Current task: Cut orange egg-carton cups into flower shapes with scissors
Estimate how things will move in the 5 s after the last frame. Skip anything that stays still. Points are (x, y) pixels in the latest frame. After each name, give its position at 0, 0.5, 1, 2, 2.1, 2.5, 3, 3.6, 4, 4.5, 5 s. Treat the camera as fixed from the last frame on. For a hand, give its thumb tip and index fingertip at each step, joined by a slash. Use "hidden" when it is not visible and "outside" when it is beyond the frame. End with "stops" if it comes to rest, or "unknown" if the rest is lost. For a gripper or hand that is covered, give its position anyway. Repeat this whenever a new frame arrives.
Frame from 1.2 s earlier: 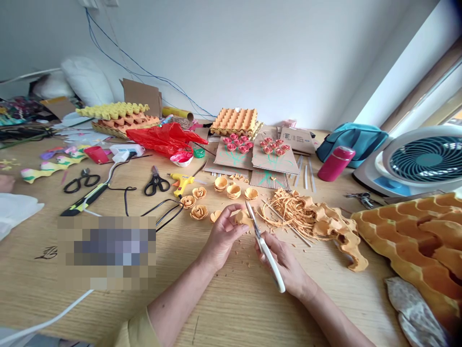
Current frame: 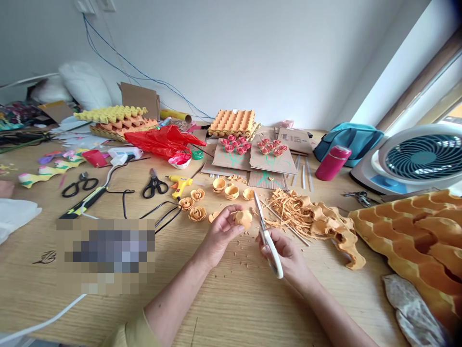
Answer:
white-handled scissors: (267, 237) (286, 220) (290, 218) (272, 224) (273, 225) (273, 227) (271, 229) (269, 230) (268, 230) (261, 240) (257, 276)
orange petal-cut carton cup: (243, 219) (261, 232) (250, 219) (208, 238) (208, 238) (208, 238) (208, 238) (209, 240) (213, 238) (210, 223) (218, 208)
orange petal-cut carton cup: (212, 218) (212, 218) (212, 218) (212, 218) (212, 218) (219, 220) (201, 230) (208, 239) (209, 232) (209, 223) (217, 207)
left hand: (246, 227)/(243, 210) (258, 237)/(260, 222) (243, 225)/(241, 226) (206, 228)/(207, 223) (212, 224)/(216, 213) (218, 226)/(223, 217) (204, 231)/(213, 222) (209, 248)/(218, 234) (216, 252)/(222, 225) (210, 229)/(218, 217) (218, 212)/(222, 200)
right hand: (260, 246)/(260, 246) (268, 235)/(271, 224) (270, 231)/(274, 223) (259, 242)/(263, 232) (259, 242)/(263, 233) (259, 242)/(263, 235) (258, 245)/(261, 236) (257, 247)/(260, 239) (256, 248)/(258, 239) (261, 248)/(267, 259) (266, 282)/(270, 285)

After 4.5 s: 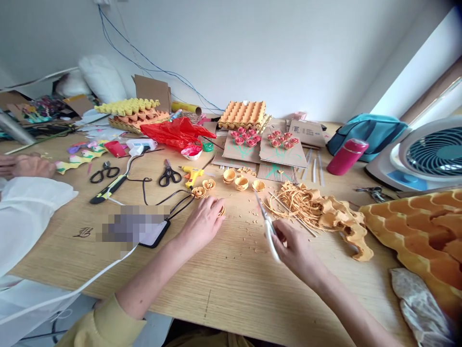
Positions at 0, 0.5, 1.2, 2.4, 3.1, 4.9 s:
white-handled scissors: (269, 227) (263, 260) (267, 235) (291, 228) (289, 232) (306, 237)
orange petal-cut carton cup: (221, 210) (228, 196) (231, 199) (226, 201) stops
orange petal-cut carton cup: (221, 209) (228, 195) (231, 199) (226, 200) stops
left hand: (221, 216)/(228, 205) (228, 200)/(231, 190) (230, 203)/(234, 192) (278, 226)/(288, 231) (277, 226)/(280, 235) (256, 204)/(256, 208)
right hand: (268, 235)/(274, 244) (271, 266)/(276, 268) (267, 235)/(273, 237) (295, 224)/(274, 222) (296, 229)/(280, 246) (312, 240)/(281, 230)

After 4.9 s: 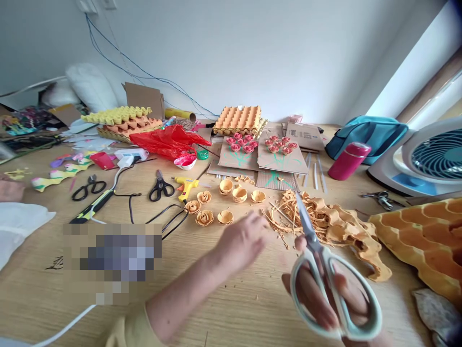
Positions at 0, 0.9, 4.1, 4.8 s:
white-handled scissors: (323, 272) (304, 249) (286, 238) (261, 228)
orange egg-carton cup: (240, 194) (252, 227) (247, 236) (239, 222)
orange egg-carton cup: (240, 197) (252, 230) (245, 243) (238, 226)
left hand: (259, 221)/(258, 225) (247, 234)/(248, 235) (246, 238)/(246, 219) (239, 231)/(242, 213)
right hand: (333, 277)/(291, 259) (298, 251)/(286, 233) (275, 246)/(277, 239) (247, 242)/(255, 235)

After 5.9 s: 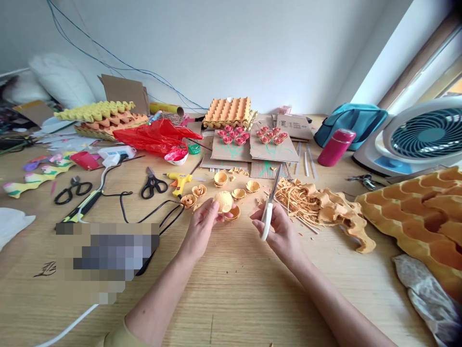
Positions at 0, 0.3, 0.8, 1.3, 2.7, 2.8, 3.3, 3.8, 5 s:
white-handled scissors: (270, 206) (273, 207) (275, 207) (272, 211) (265, 241) stops
orange egg-carton cup: (224, 201) (244, 222) (248, 220) (247, 220) (236, 216) (237, 216) (236, 215) (230, 210) (228, 214)
left hand: (219, 202)/(228, 204) (235, 219)/(248, 221) (238, 220)/(240, 223) (239, 220)/(242, 217) (234, 220)/(236, 206) (235, 221)/(236, 205) (237, 221)/(232, 202) (225, 210)/(231, 206) (219, 204)/(238, 219)
right hand: (254, 221)/(259, 215) (257, 221)/(260, 212) (261, 217)/(261, 210) (253, 227)/(259, 217) (263, 247)/(268, 250) (263, 247)/(268, 249) (264, 247)/(270, 248) (261, 248)/(269, 253) (261, 247)/(268, 252)

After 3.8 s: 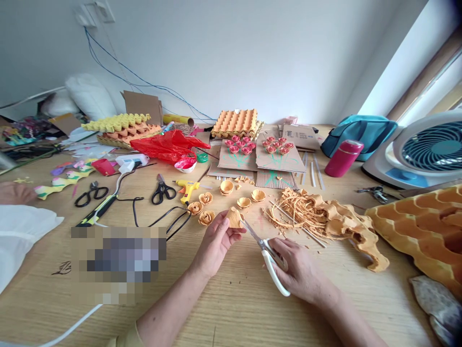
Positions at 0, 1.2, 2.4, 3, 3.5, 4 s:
left hand: (231, 219)/(236, 215) (224, 212)/(243, 228) (230, 219)/(234, 223) (233, 222)/(234, 221) (231, 220)/(235, 220) (231, 222)/(237, 217)

